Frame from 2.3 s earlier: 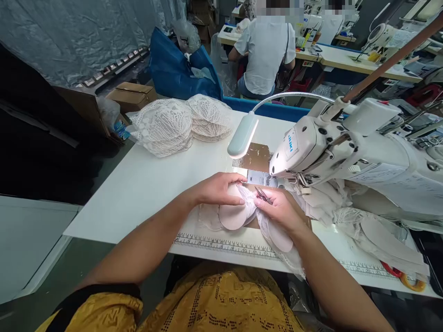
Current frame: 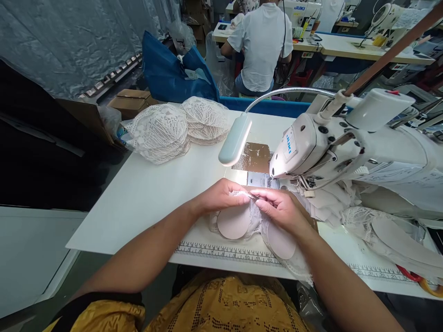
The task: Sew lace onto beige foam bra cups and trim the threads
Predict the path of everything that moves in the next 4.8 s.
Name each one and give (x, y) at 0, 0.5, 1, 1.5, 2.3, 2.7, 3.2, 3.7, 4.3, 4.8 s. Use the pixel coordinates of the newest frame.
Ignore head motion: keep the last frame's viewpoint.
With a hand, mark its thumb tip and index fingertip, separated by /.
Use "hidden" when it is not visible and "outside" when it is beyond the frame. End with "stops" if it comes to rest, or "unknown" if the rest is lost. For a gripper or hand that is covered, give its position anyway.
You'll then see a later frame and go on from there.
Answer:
beige foam bra with white lace: (257, 224) (257, 226) (261, 232) (265, 229) (260, 234) (261, 233) (257, 231) (206, 249) (145, 127) (174, 124)
small metal thread snips: (258, 196) (257, 199) (261, 200) (268, 199) (265, 195) (269, 194) (298, 220) (260, 207) (265, 214) (269, 219)
left hand: (251, 200)/(253, 201) (252, 204)/(249, 208) (241, 212)/(248, 203) (230, 194)/(231, 188) (249, 199)/(246, 207) (246, 198)/(247, 205) (245, 212)/(244, 209) (194, 228)/(196, 229) (165, 141)/(158, 121) (209, 180)/(213, 165)
right hand: (257, 201)/(250, 195) (254, 202)/(251, 201) (252, 204)/(251, 205) (259, 201)/(260, 207) (256, 200)/(261, 208) (259, 197)/(261, 203) (287, 225)/(289, 223) (248, 213)/(247, 211) (203, 137)/(195, 129) (278, 226)/(262, 221)

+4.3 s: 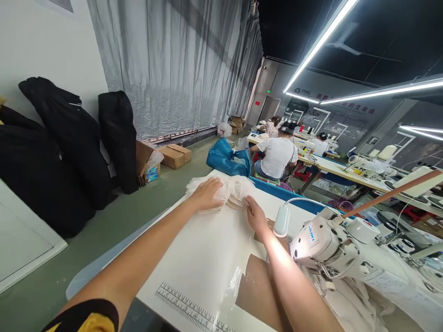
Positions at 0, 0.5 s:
beige foam bra with white lace: (225, 190) (241, 194)
small metal thread snips: (292, 297) (294, 307)
left hand: (221, 198)/(223, 185) (250, 240)/(253, 228)
right hand: (248, 204)/(242, 197) (305, 322)/(288, 307)

